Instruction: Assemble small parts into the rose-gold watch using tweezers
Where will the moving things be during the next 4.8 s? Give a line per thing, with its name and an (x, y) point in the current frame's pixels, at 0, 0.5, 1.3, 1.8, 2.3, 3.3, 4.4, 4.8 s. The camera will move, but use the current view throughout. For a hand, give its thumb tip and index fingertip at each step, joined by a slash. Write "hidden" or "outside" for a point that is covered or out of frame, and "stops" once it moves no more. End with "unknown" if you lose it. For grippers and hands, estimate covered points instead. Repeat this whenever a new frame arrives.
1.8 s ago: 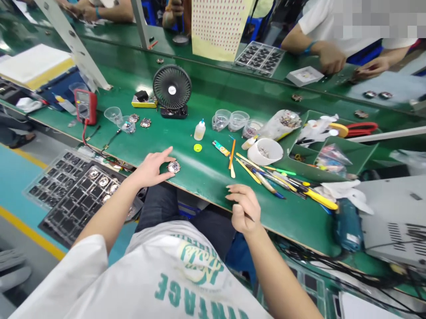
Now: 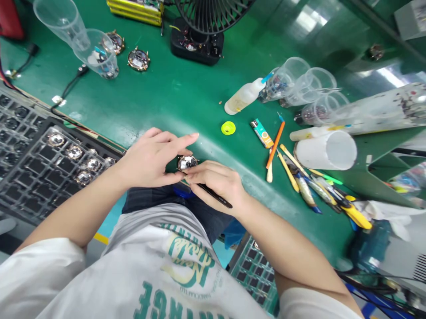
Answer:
black tweezers: (210, 191) (209, 190) (230, 179) (248, 177) (312, 183) outside (193, 180) (201, 182)
rose-gold watch case: (187, 163) (187, 163) (187, 165) (187, 165) (186, 165) (187, 164) (191, 164) (200, 162)
left hand: (182, 170)/(199, 134) (182, 170)/(198, 135) (186, 171)/(200, 134) (186, 170)/(199, 134) (185, 170)/(198, 133) (190, 177)/(196, 134) (186, 158)/(181, 160) (195, 167)/(194, 169)
right hand: (189, 184)/(186, 185) (189, 183)/(185, 184) (204, 168)/(206, 170) (220, 160)/(228, 164) (282, 155)/(292, 159) outside (187, 177)/(193, 154) (196, 170)/(195, 151)

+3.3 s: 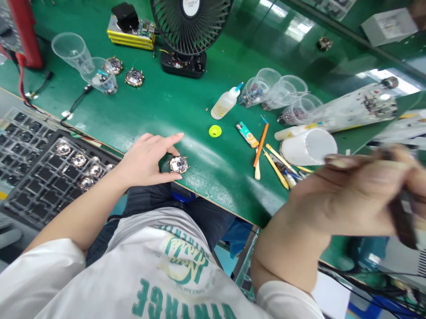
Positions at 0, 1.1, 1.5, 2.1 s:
black tweezers: (398, 204) (186, 179) (191, 180) (192, 179)
rose-gold watch case: (178, 164) (185, 165) (191, 162) (189, 163)
left hand: (181, 175)/(184, 136) (176, 157)/(173, 160) (182, 164)/(183, 167) (184, 142)/(177, 148)
right hand: (366, 166)/(381, 176) (179, 176)/(185, 156) (186, 169)/(185, 152) (188, 169)/(187, 153)

